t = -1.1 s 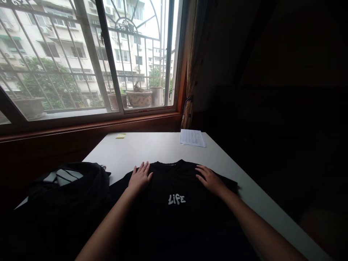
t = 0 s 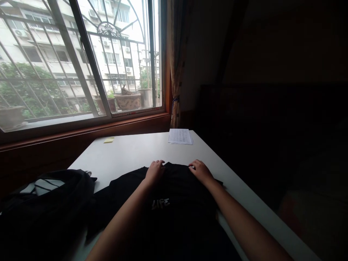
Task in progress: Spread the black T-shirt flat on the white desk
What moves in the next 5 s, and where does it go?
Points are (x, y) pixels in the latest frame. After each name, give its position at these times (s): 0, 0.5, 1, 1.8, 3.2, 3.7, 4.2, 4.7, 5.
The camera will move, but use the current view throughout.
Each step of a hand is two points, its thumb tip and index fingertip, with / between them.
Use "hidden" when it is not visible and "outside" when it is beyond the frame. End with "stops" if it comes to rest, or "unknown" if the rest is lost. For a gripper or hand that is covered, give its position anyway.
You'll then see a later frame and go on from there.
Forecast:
left hand: (163, 167)/(165, 164) (170, 166)/(171, 162) (169, 163)/(171, 162) (169, 161)/(169, 160) (187, 174)/(185, 165) (187, 175)/(186, 165) (214, 228)/(218, 213) (208, 217)/(215, 210) (207, 206)/(213, 204)
right hand: (190, 168)/(188, 168) (188, 167)/(187, 167) (189, 165)/(189, 166) (193, 165)/(193, 164) (207, 181)/(204, 173) (210, 184)/(206, 175) (211, 177)/(209, 171) (218, 181)/(217, 180) (224, 219)/(227, 224)

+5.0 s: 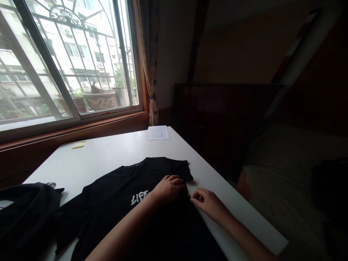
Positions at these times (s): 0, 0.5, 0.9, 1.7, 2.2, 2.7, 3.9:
black T-shirt with LIFE print: (140, 220) (140, 222) (141, 223) (141, 223) (142, 224) (142, 225) (144, 227)
left hand: (180, 190)/(185, 187) (186, 187)/(184, 187) (188, 187)/(184, 188) (187, 186)/(187, 186) (183, 190)/(188, 187) (183, 190)/(189, 187) (188, 204)/(193, 197)
right hand: (193, 197)/(195, 200) (200, 216)/(195, 220) (202, 217)/(198, 218) (198, 206)/(194, 209) (195, 199)/(190, 199) (194, 196)/(192, 199) (195, 197)/(196, 198)

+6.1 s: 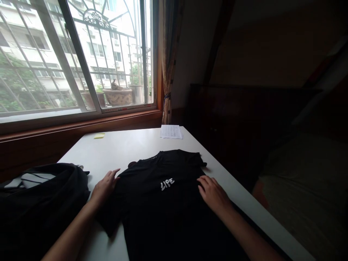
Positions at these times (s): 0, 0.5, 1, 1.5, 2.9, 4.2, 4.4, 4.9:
black T-shirt with LIFE print: (171, 210) (163, 207) (160, 204) (158, 195) (160, 196) (158, 190) (159, 189) (159, 193)
left hand: (117, 178)/(120, 171) (120, 166)/(122, 162) (130, 215)/(134, 199) (120, 178)/(129, 170) (124, 208)/(128, 191) (114, 192)/(118, 181) (115, 188)/(120, 178) outside/(103, 259)
right hand: (201, 186)/(196, 180) (182, 195)/(178, 187) (168, 164)/(165, 159) (177, 161)/(176, 155) (179, 173)/(176, 167) (192, 185)/(191, 175) (195, 187)/(193, 177) (184, 235)/(181, 230)

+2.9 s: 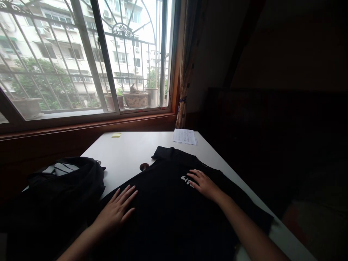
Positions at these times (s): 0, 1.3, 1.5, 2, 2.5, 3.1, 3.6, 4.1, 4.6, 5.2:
left hand: (134, 208)/(138, 192) (126, 191)/(130, 181) (127, 187)/(133, 178) outside/(112, 256) outside outside (86, 260)/(94, 258) (81, 255)/(89, 260) (79, 260)/outside outside/(87, 256)
right hand: (191, 182)/(188, 175) (206, 198)/(205, 186) (209, 200)/(207, 189) (195, 253)/(191, 247) outside (164, 260)/outside outside outside/(161, 260) outside/(164, 259) outside

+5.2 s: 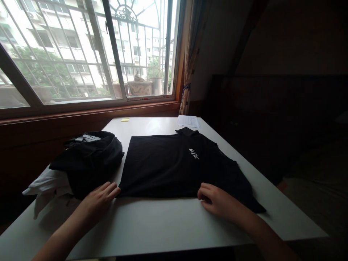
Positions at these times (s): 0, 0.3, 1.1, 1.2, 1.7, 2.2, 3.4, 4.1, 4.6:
left hand: (106, 195)/(120, 193) (129, 195)/(135, 194) (121, 198)/(128, 203) (121, 198)/(126, 203) (147, 196)/(148, 198) (148, 197)/(149, 199) (136, 203)/(146, 206) (122, 195)/(126, 186) (127, 186)/(130, 173)
right hand: (205, 201)/(202, 204) (220, 204)/(215, 200) (227, 201)/(223, 207) (226, 201)/(222, 206) (190, 197)/(188, 198) (191, 197)/(189, 201) (199, 203)/(194, 208) (203, 205)/(196, 208) (176, 205)/(173, 198)

